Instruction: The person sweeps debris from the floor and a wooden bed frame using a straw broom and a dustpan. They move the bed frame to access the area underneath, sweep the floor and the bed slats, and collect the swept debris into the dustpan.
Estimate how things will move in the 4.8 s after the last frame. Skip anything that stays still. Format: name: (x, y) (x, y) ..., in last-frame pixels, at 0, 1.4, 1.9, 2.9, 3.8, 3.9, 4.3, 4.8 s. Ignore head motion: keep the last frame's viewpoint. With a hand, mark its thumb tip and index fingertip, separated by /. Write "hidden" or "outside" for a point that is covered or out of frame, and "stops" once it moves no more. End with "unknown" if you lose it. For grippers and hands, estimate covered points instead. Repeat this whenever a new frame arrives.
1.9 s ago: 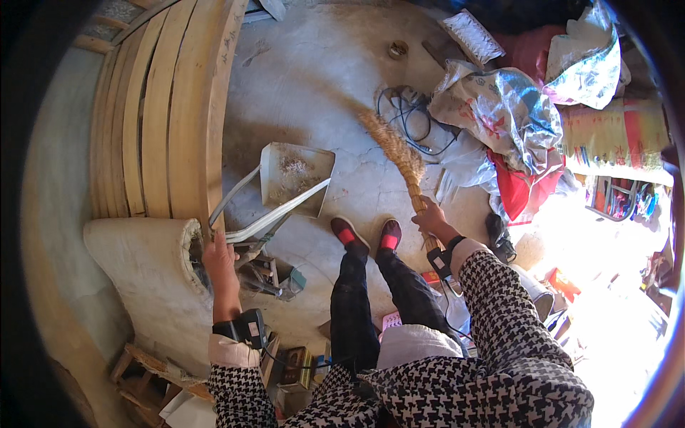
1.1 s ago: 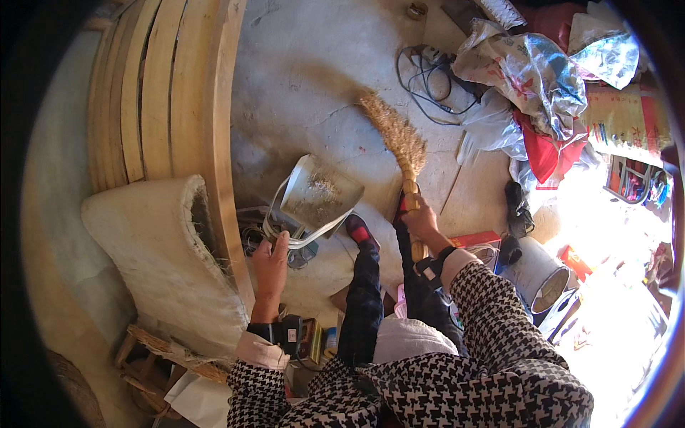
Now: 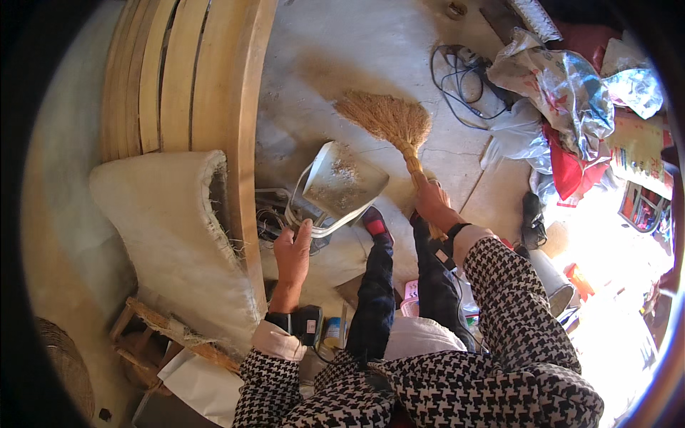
straw broom: (405, 143) (383, 133) (407, 138) (403, 158) (499, 223) (493, 228) (480, 266) (481, 302)
metal dustpan with white handle: (342, 184) (327, 174) (335, 173) (355, 160) (437, 169) (451, 178) (503, 242) (562, 299)
left hand: (307, 223)/(305, 239) (288, 197)/(298, 218) (292, 195)/(302, 216) (290, 187)/(289, 211) (354, 170)/(342, 192) (379, 175)/(365, 192) (476, 247)/(466, 243) (609, 283)/(603, 271)
right hand: (420, 200)/(418, 176) (438, 185)/(427, 163) (460, 210)/(459, 179) (441, 237)/(441, 211) (490, 292)/(495, 273) (482, 298)/(488, 282) (452, 331)/(457, 318) (445, 346)/(448, 336)

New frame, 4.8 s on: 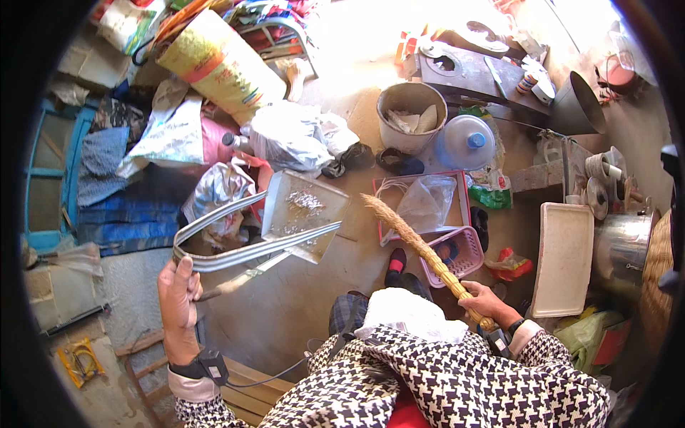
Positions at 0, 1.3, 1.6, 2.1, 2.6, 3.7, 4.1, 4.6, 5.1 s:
straw broom: (415, 243) (435, 250) (436, 248) (437, 249) (439, 250) (440, 257) stops
metal dustpan with white handle: (303, 216) (416, 80) (423, 80) (434, 86) (432, 93) (444, 103) (445, 102) (439, 93) (441, 96)
left hand: (185, 257)/(190, 264) (447, 17)/(427, 21) (479, 32)/(457, 32) (503, 58)/(483, 55) (510, 75)/(496, 70) (518, 95)/(504, 87) (477, 81)/(465, 78) (472, 63)/(462, 56) (467, 66)/(459, 61)
right hand: (460, 303)/(461, 284) (421, 321)/(431, 313) (420, 321)/(429, 314) stops

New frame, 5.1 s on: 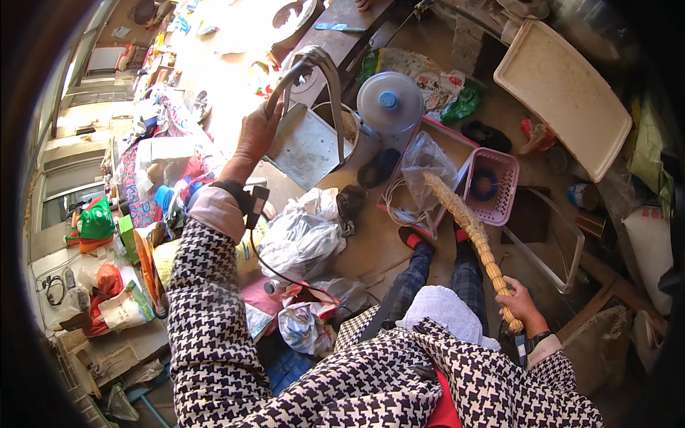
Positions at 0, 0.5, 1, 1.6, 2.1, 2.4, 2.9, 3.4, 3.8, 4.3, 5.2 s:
straw broom: (470, 226) (469, 225) (467, 224) (432, 188) (357, 147) (319, 136) (312, 129) (299, 144) (297, 125) (319, 117) (296, 121)
metal dustpan with white handle: (306, 147) (304, 146) (303, 143) (293, 155) (275, 164) (271, 167) (263, 171) stops
left hand: (281, 103)/(276, 104) (281, 105)/(275, 105) (262, 115)/(259, 115) (224, 140)/(223, 157) (217, 150)/(218, 164) (221, 150)/(223, 161) (216, 151)/(219, 161) (220, 143)/(224, 157) (221, 143)/(224, 156) (221, 141)/(225, 147) (232, 144)/(233, 147)
right hand: (498, 299)/(503, 279) (499, 298)/(504, 278) (500, 298)/(504, 278) (492, 287)/(492, 255) (440, 194)/(423, 167) (401, 166)/(379, 145) (393, 137)/(373, 131) (361, 148)/(354, 145) (381, 132)/(358, 127) (390, 111)/(382, 109) (357, 134)/(351, 132)

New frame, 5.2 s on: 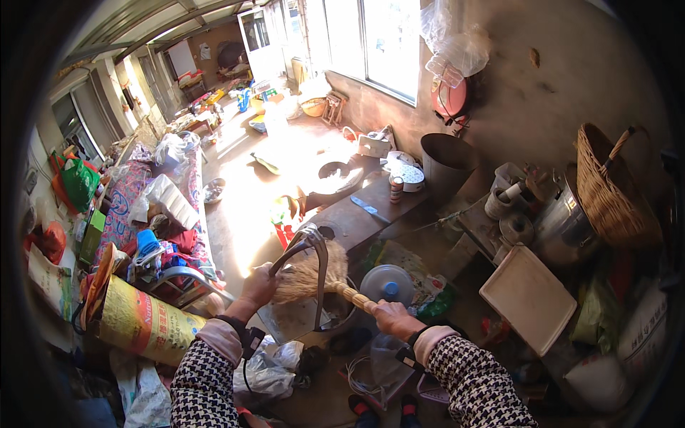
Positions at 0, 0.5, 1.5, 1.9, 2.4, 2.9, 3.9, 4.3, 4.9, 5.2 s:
straw broom: (332, 282) (372, 283) (331, 357) outside outside outside outside outside outside outside
metal dustpan with white handle: (293, 312) (282, 313) outside outside outside outside outside outside stops
left hand: (280, 272)/(275, 274) (253, 279)/(250, 282) outside unknown
right hand: (377, 314)/(371, 310) (435, 328)/(422, 311) (445, 373)/(425, 358) outside outside outside outside outside outside outside

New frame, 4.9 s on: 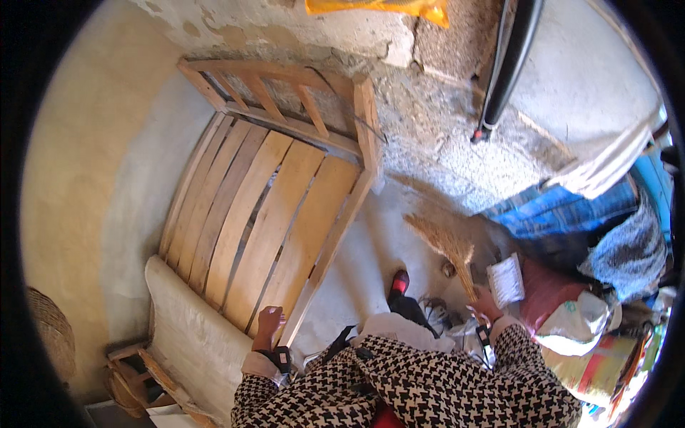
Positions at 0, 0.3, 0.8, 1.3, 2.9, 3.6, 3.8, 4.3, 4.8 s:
wooden slatted bed frame: (241, 235) (241, 235) (241, 235) (241, 235) (217, 173) (203, 210) (206, 221) (240, 249) (240, 249)
left hand: (280, 306)/(280, 309) (300, 248)/(302, 251) (311, 129)/(321, 134) (321, 93)/(331, 98) (350, 93)/(355, 94) (363, 86)/(367, 91) (363, 85)/(366, 97) (276, 193)/(284, 190) (292, 349)/(297, 341)
right hand: (469, 304)/(473, 289) (472, 267)/(475, 254) (396, 131)/(399, 105) (364, 98)/(370, 82) (368, 109)/(367, 93) (378, 110)/(379, 92) (386, 105)/(384, 91) (370, 96)/(369, 84) (344, 118)/(340, 105)

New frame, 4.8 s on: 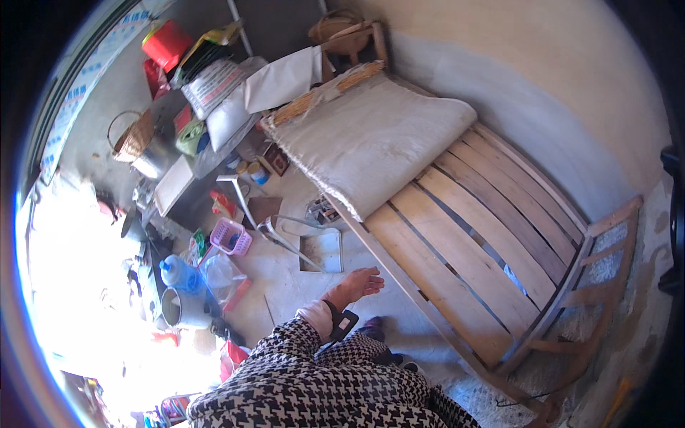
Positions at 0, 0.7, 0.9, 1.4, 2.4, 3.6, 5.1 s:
left hand: (376, 269)/(380, 273) (250, 257)/(258, 259) (237, 256)/(245, 256) (193, 283)/(197, 282) (184, 204)/(186, 204) (230, 101)/(230, 98) (268, 81)/(267, 74)
right hand: (539, 385)/(548, 383) (492, 341)/(500, 339) (489, 322)/(495, 319) (367, 232)/(372, 228) (304, 251)/(305, 250) (310, 86)/(313, 88) (326, 17)/(336, 13)

